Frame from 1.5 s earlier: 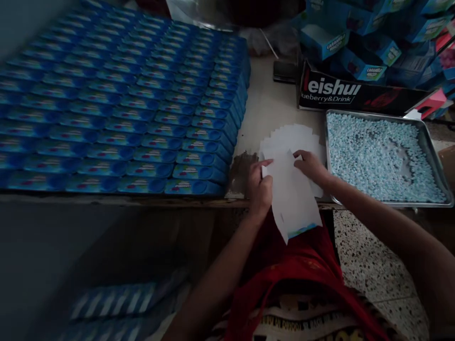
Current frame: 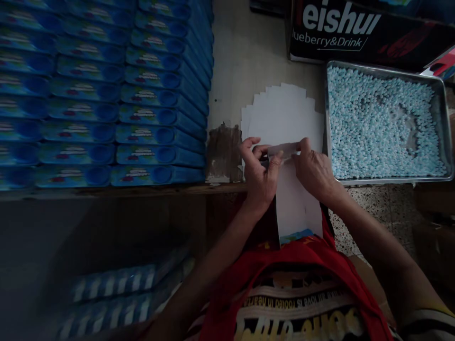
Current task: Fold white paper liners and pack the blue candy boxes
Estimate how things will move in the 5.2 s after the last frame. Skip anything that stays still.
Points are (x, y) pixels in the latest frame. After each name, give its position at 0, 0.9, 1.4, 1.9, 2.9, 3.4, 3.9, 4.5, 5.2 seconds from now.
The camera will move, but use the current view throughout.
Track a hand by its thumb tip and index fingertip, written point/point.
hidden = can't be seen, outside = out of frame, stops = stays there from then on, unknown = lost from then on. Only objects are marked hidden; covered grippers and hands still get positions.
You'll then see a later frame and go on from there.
blue candy box with white inside: (295, 194) (297, 197) (290, 185) (281, 169) (273, 154) (275, 157) (278, 170) (277, 146) (275, 148)
left hand: (280, 152)/(265, 142) (276, 163)/(271, 144) (236, 186)/(233, 180) (270, 184)/(270, 189) (275, 176)/(267, 174) (263, 179)/(269, 178) (268, 145)/(267, 155) (275, 152)/(271, 154) (272, 161)/(262, 161)
right hand: (299, 155)/(296, 149) (275, 159)/(274, 155) unknown

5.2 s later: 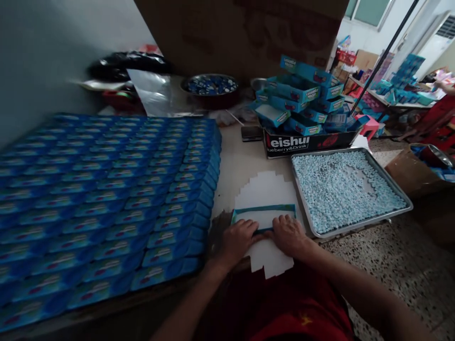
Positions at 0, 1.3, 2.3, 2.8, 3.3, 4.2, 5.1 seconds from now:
blue candy box with white inside: (264, 219) (235, 133) (234, 144) stops
blue candy box with white inside: hidden (270, 220) (272, 218) (274, 218) (274, 255) (282, 256) (285, 261)
left hand: (263, 231)/(254, 233) (261, 211)/(246, 196) (248, 202)/(238, 193) (243, 193)/(240, 187) (255, 222)/(256, 214) (258, 216)/(259, 216) (264, 222)/(263, 213)
right hand: (268, 233)/(276, 227) (222, 138)/(221, 138) (280, 190)/(271, 168) (296, 186)/(294, 181) (282, 214)/(276, 208) (283, 218)/(280, 210) (269, 219)/(269, 218)

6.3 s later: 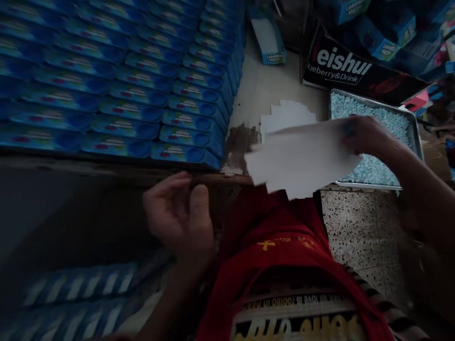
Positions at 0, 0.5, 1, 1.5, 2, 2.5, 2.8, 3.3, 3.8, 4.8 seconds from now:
blue candy box with white inside: (302, 156) (299, 155) (289, 188) (290, 196) (289, 193) (296, 192) (297, 197) (293, 196) (288, 163) (275, 154)
left hand: (217, 187)/(206, 182) (275, 143)/(256, 133) (282, 159)/(287, 143) (280, 154)/(277, 149) (284, 153)/(280, 156) (283, 150)/(279, 151) (278, 167)/(282, 152) (258, 176)/(259, 169) (279, 174)/(277, 178) (286, 169)/(278, 168)
right hand: (334, 146)/(336, 138) (319, 138)/(327, 134) (307, 160)/(302, 152) (303, 163)/(297, 164) (307, 165)/(297, 166) (303, 160)/(299, 146) (288, 162)/(287, 160) (278, 163)/(277, 165) (257, 133)/(260, 137) (288, 169)/(292, 165)

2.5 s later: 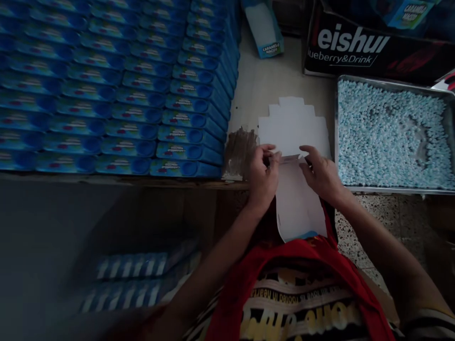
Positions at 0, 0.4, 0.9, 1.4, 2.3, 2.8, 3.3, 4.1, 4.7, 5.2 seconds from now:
blue candy box with white inside: (299, 197) (301, 201) (298, 199) (289, 164) (276, 155) (280, 153) (280, 163) (284, 153) (279, 157) outside
left hand: (280, 155)/(277, 156) (278, 172)/(282, 155) (251, 187)/(252, 179) (277, 181)/(277, 184) (288, 173)/(280, 171) (282, 171)/(277, 172) unknown
right hand: (305, 163)/(301, 147) (289, 165)/(289, 162) (279, 166)/(279, 167) (251, 138)/(255, 141) (290, 172)/(296, 167) (286, 168)/(296, 165) (315, 165)/(305, 171) (297, 173)/(295, 170) (284, 175)/(295, 169) (280, 30)/(277, 30)

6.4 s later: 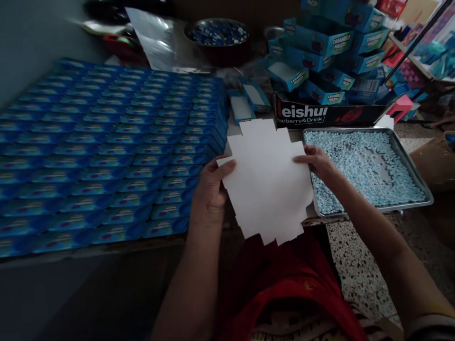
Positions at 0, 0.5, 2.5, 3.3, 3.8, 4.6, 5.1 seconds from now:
blue candy box with white inside: (267, 182) (274, 224) hidden (279, 218) (284, 231) stops
left hand: (238, 164)/(232, 161) (254, 202)/(258, 185) (218, 241)/(207, 235) (256, 210)/(257, 193) (268, 204)/(272, 203) (264, 207)/(263, 198) (248, 207)/(245, 203)
right hand: (292, 161)/(293, 152) (284, 197)/(280, 185) unknown

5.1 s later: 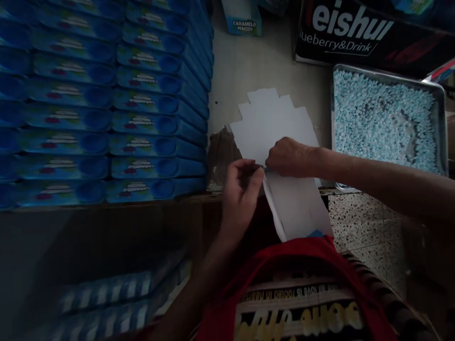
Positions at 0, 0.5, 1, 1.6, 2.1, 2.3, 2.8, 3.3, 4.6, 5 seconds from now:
blue candy box with white inside: (296, 201) (279, 178) (276, 158) (274, 158) (283, 157) (285, 162) (276, 159) (274, 156) outside outside
left hand: (260, 172)/(254, 165) (268, 194)/(272, 197) (280, 168)/(274, 175) (280, 180)/(270, 177) (272, 180)/(277, 181) (271, 181)/(279, 183) (280, 148)/(291, 144) (274, 158)/(268, 161) (264, 139)/(245, 114) (265, 132)/(245, 107)

